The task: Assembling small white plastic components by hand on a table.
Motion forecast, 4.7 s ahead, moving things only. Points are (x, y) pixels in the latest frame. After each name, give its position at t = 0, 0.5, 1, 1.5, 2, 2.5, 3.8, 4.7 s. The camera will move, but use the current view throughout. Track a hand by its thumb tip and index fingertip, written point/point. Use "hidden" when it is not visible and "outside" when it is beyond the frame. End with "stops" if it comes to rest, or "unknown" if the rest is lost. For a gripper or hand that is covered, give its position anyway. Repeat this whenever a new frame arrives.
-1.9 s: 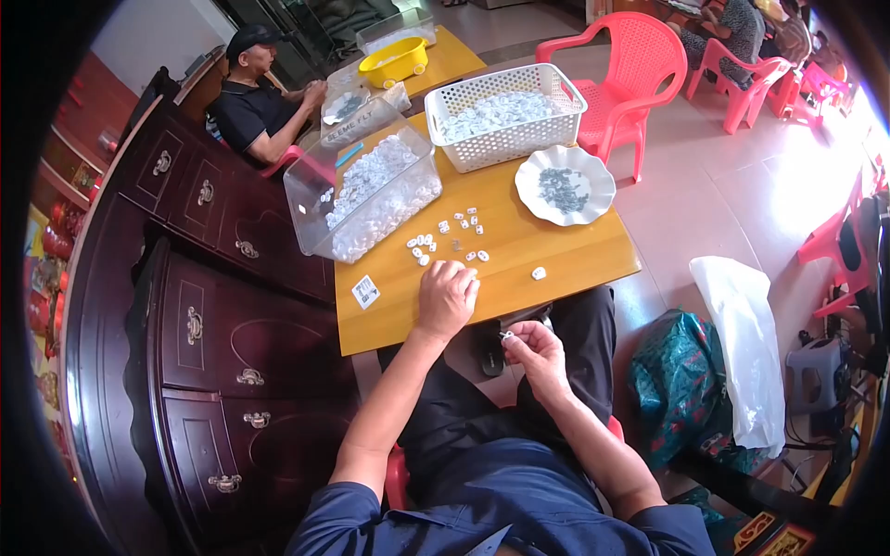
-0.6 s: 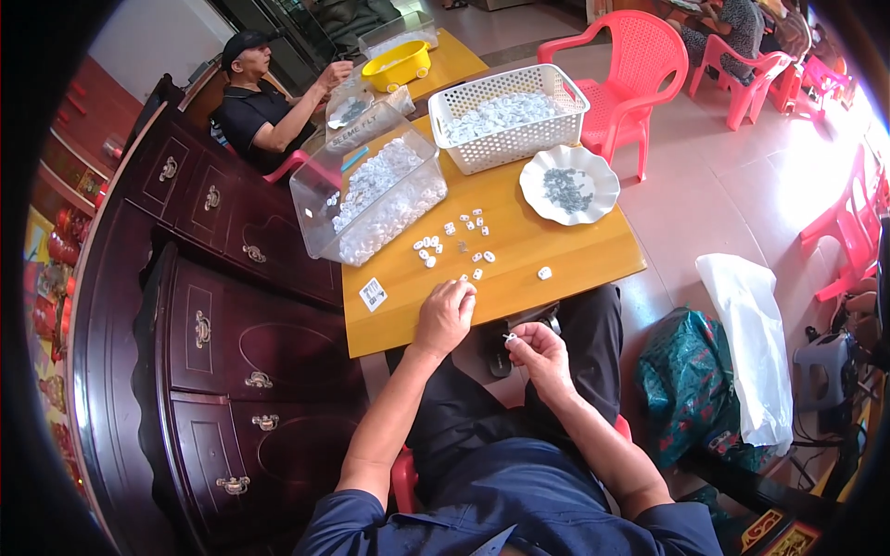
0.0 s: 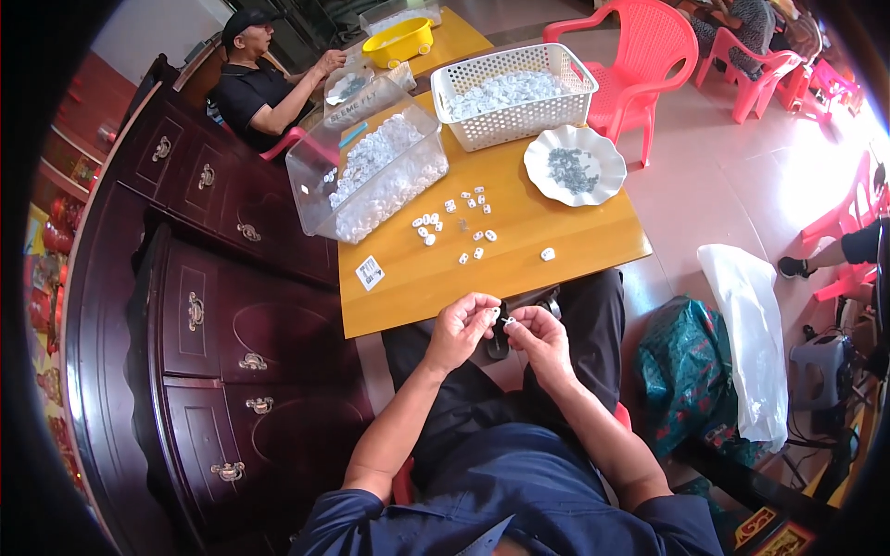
white oval plastic shell: (482, 289) (501, 317) (504, 321) (505, 320) (504, 325) (500, 331) (508, 320) (551, 254)
left hand: (491, 310)/(497, 305) (494, 316)/(500, 308) (499, 321)/(504, 311) (511, 333)/(513, 311) (510, 335)/(509, 313) (502, 338)/(504, 320) (508, 320)/(508, 311) (463, 242)/(467, 231)

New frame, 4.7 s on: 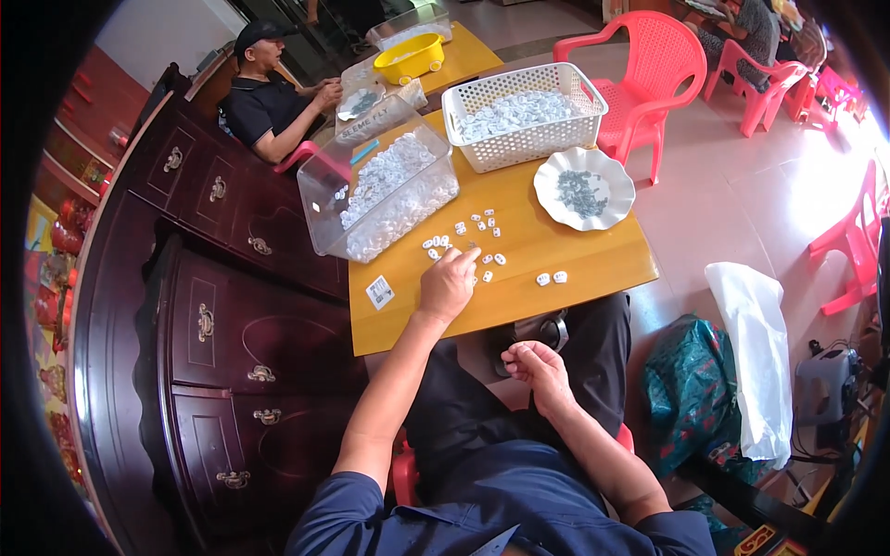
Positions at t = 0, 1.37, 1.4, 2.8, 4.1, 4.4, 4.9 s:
small white plastic insert: (488, 277) (488, 277) (488, 277) (488, 277) hidden hidden (495, 359)
left hand: (473, 264)/(477, 253) (490, 230)/(484, 227) (490, 230)/(484, 227) (464, 346)/(464, 346) (458, 339)/(459, 341) (461, 342)/(461, 342) (488, 356)/(489, 356)
right hand: (521, 347)/(512, 351) (524, 347)/(513, 351) (525, 347)/(514, 351) (489, 313)/(496, 316) (506, 296)/(511, 293) (497, 316)/(501, 312) (506, 351)/(506, 346)

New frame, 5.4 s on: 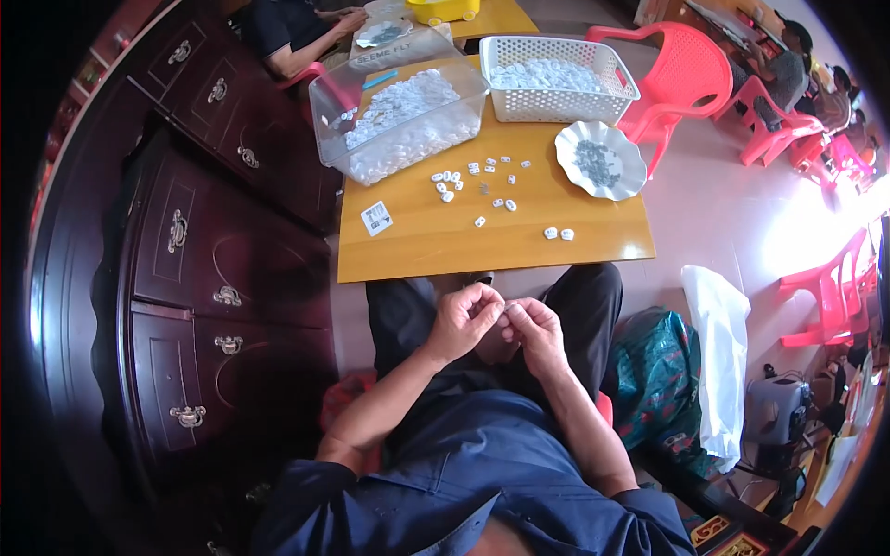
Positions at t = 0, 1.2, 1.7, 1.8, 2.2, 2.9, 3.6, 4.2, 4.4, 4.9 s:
small white plastic insert: (506, 307) (508, 311) (515, 301) (525, 299) (521, 297) (517, 301) (510, 306) stops
white oval plastic shell: (510, 206) (510, 206) (510, 206) (510, 206) (508, 207) (506, 248) (504, 296) (503, 298) (504, 300) (507, 306)
left hand: (501, 306)/(498, 308) (500, 306)/(499, 304) (504, 285)/(505, 273) (499, 253)/(501, 237) (508, 207)/(511, 198) (507, 271)/(510, 266) (501, 300)/(509, 292) (499, 304)/(510, 291) (499, 306)/(510, 292) (502, 309)/(514, 300)

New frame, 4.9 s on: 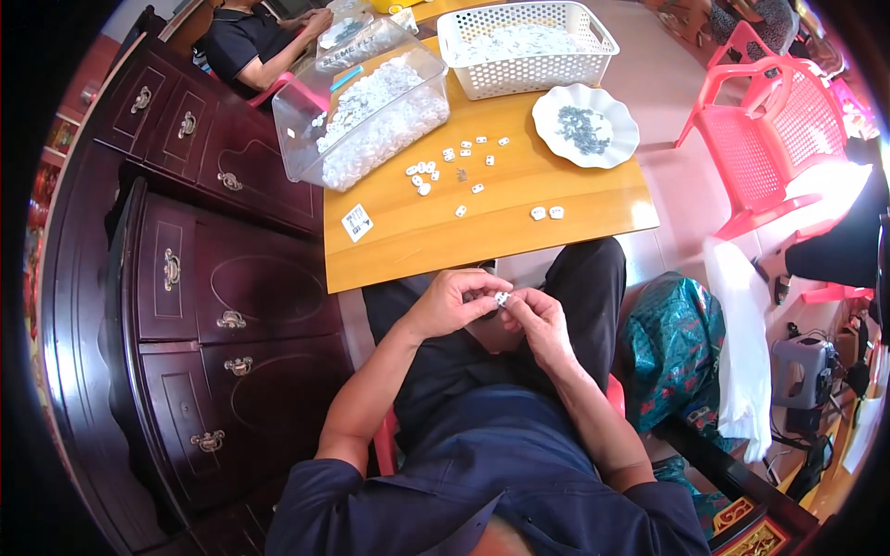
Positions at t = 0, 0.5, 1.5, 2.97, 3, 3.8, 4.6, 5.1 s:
white oval plastic shell: (501, 297) (503, 295) (502, 299) (509, 293) (512, 293) (511, 293) (541, 252) (559, 225)
left hand: (495, 302)/(507, 290) (507, 310)/(512, 275) (511, 311)/(513, 288) (512, 299)/(517, 283) (513, 299)/(517, 283) (513, 296)/(517, 284) (434, 204)/(430, 189) (441, 200)/(435, 202)
right hand: (510, 298)/(503, 306) (511, 295)/(504, 301) (515, 295)/(504, 304) (521, 293)/(508, 298) (522, 292)/(509, 297) (524, 293)/(512, 294) (563, 212)/(571, 220) (574, 201)/(582, 202)

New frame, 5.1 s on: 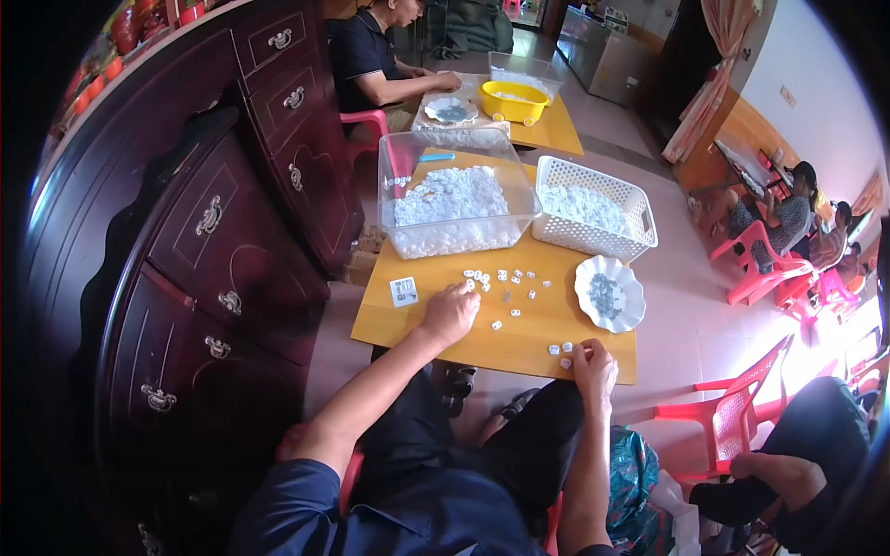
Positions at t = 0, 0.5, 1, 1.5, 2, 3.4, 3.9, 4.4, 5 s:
white oval plastic shell: (470, 285) (463, 287) (457, 291) (451, 296) (444, 300) stops
left hand: (477, 306)/(471, 306) (461, 286)/(464, 286) (446, 298)/(445, 298) (447, 304)/(446, 291) (495, 363)/(495, 361) (483, 304)/(479, 300) (477, 358)/(479, 357) (483, 382)/(490, 374) (484, 381)/(489, 373)
right hand: (579, 347)/(583, 350) (519, 337)/(522, 334) (469, 292)/(479, 294) (465, 300)/(478, 301) (510, 358)/(504, 363) (502, 386)/(498, 386) (497, 386)/(494, 380) (492, 389)/(492, 384) (491, 389)/(492, 384)

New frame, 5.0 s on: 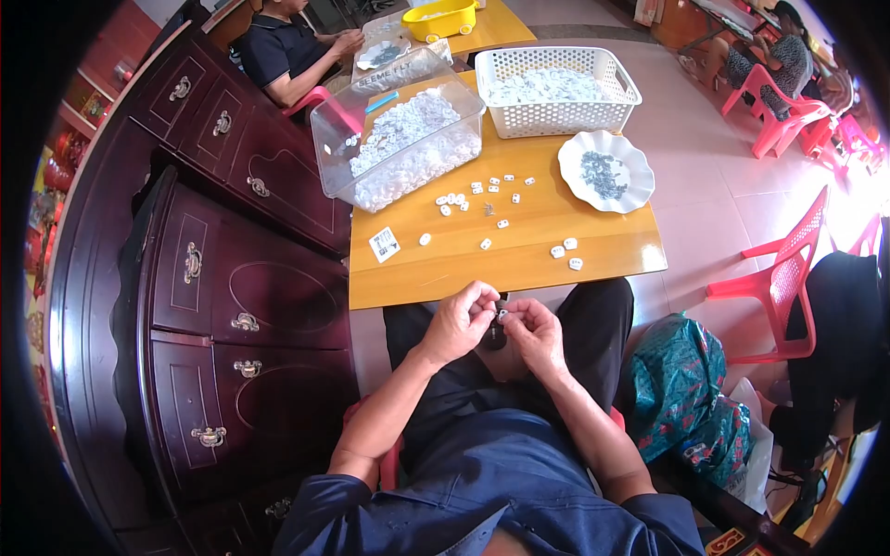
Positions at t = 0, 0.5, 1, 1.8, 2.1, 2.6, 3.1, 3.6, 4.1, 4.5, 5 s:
white oval plastic shell: (424, 239) (424, 239) (424, 239) (417, 237) (440, 248) (471, 291) (491, 312) (495, 313) (497, 316) stops
left hand: (492, 310)/(493, 299) (494, 312)/(496, 300) (489, 314)/(495, 293) (426, 239)/(418, 236) (443, 251)/(440, 246) (470, 294)/(473, 291) (489, 318)/(492, 305) (490, 318)/(497, 304) (494, 319)/(501, 309) (509, 327)/(509, 297) (505, 328)/(508, 308)

